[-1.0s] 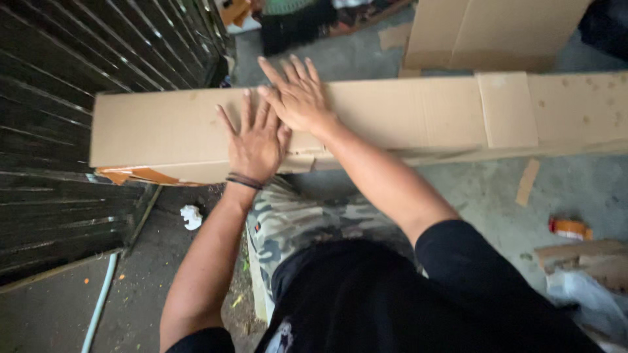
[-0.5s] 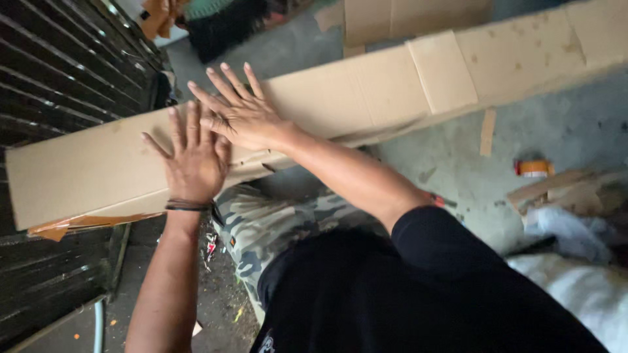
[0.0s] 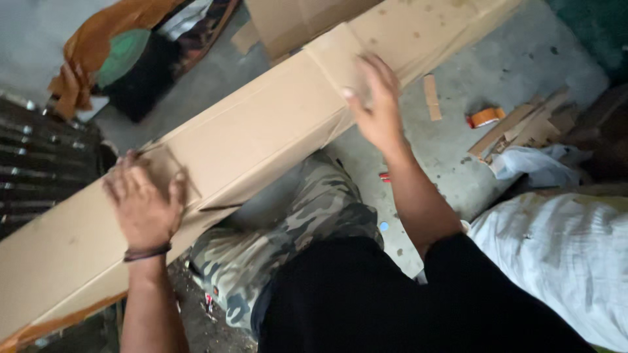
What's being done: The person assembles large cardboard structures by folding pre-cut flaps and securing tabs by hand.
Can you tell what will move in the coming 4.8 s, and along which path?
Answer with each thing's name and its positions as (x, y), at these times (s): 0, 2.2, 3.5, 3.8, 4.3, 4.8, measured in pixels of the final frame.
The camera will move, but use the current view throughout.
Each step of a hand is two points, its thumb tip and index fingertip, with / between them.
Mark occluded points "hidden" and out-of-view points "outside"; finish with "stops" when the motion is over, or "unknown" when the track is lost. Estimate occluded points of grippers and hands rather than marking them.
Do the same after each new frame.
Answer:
long cardboard box: (329, 88) (329, 88) (329, 88) (329, 88) outside outside
left hand: (179, 175)/(147, 160) (223, 152)/(209, 147) outside outside outside outside
right hand: (348, 98)/(360, 68) (390, 223)/(393, 214) (528, 20)/(521, 26) outside outside outside

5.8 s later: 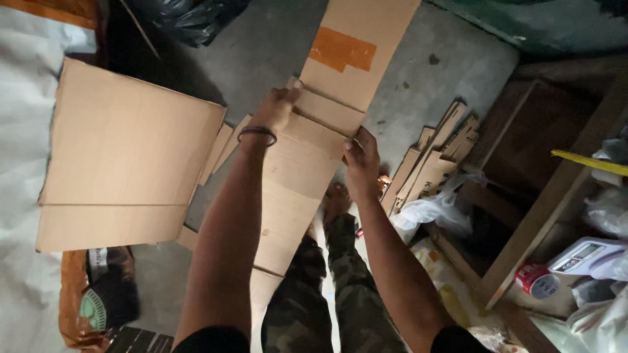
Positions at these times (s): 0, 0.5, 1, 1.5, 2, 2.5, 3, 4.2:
long cardboard box: (285, 230) (284, 228) (290, 226) (292, 222) (290, 222) (294, 220) (270, 249) (219, 301)
left hand: (301, 87)/(295, 105) (301, 87)/(292, 98) (307, 86)/(297, 101) (317, 82)/(298, 90) (310, 87)/(291, 86) (334, 105)/(297, 94) (247, 169)/(239, 156) (239, 306)/(214, 295)
right hand: (347, 143)/(356, 127) (336, 147)/(352, 122) (342, 144)/(355, 126) (352, 138)/(361, 126) (345, 109)/(364, 119) (348, 112)/(369, 119) (358, 109)/(381, 111) (245, 244)/(239, 218)

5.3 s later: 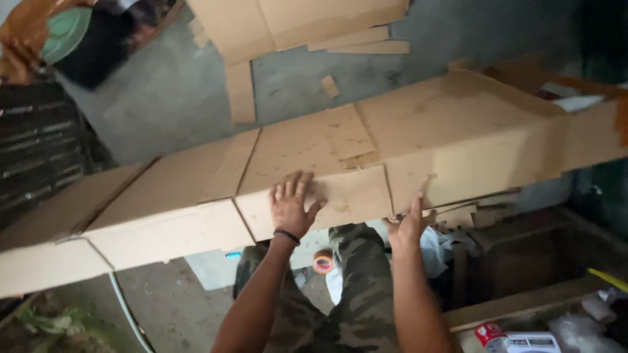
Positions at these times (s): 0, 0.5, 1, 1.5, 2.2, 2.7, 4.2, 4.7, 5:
long cardboard box: (294, 176) (293, 190) (292, 166) (295, 144) (300, 166) (285, 164) (285, 169) (272, 167) (275, 148)
left hand: (323, 203)/(308, 174) (161, 222)/(151, 210) (98, 246)/(85, 248) (107, 234)/(95, 234) (110, 243)/(100, 240) (106, 181)/(101, 171) (173, 143)/(159, 136) (219, 118)/(209, 116) (213, 131)/(198, 121)
right hand: (417, 194)/(412, 190) (409, 228)/(399, 206) (372, 197)/(367, 178) (356, 159)/(350, 144) (349, 154)/(342, 146) (337, 170)/(327, 165) (289, 209)/(302, 215) (287, 207)/(304, 218) (296, 210)/(309, 213)

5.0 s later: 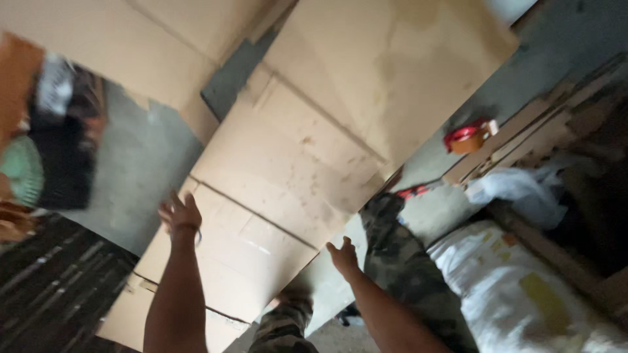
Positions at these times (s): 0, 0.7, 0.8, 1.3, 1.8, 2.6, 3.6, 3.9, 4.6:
KIKAZ printed cardboard sheet: (128, 39) (128, 39) (128, 39) outside outside outside outside (548, 33) (509, 22)
small square cardboard scrap: hidden hidden hidden hidden hidden hidden outside (393, 13) outside
left hand: (190, 196)/(171, 192) (118, 91)/(103, 81) (111, 13)/outside outside outside outside outside outside outside
right hand: (326, 237)/(345, 232) (383, 208)/(385, 206) (386, 206)/(388, 203) (366, 223)/(366, 224) (383, 208)/(382, 205) (586, 123)/(568, 92) (602, 127)/outside (622, 145)/(585, 139) (541, 92)/(533, 85)

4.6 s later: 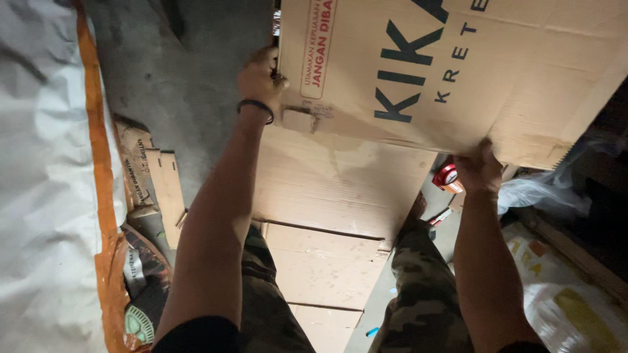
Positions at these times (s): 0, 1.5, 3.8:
KIKAZ printed cardboard sheet: (442, 59) (417, 75) hidden
small square cardboard scrap: (298, 121) (285, 110) hidden
left hand: (284, 78)/(277, 50) (265, 53)/(267, 35) (340, 44)/(336, 41)
right hand: (493, 142)/(485, 130) (474, 129)/(470, 119) (584, 147)/(585, 128)

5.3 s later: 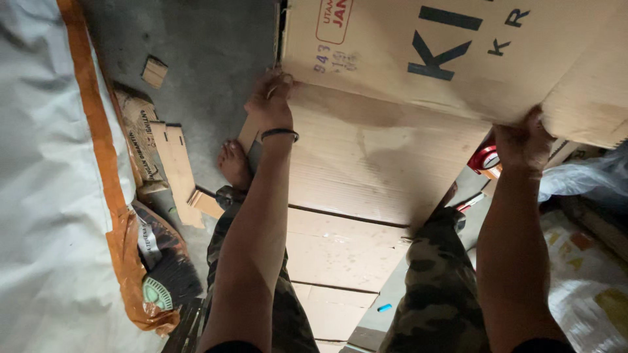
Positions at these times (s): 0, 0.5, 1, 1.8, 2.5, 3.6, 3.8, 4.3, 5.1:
left hand: (288, 79)/(281, 71) (283, 77)/(276, 71) (276, 70)/(268, 66) (274, 75)/(270, 63) (275, 65)/(269, 39) (290, 21)/outside (261, 9)/(290, 11) (272, 15)/(279, 8) outside
right hand: (541, 113)/(543, 93) (537, 108)/(536, 94) (525, 112)/(529, 101) (517, 116)/(515, 119) (515, 116)/(518, 104) (516, 111)/(513, 102) (517, 111)/(513, 99) stops

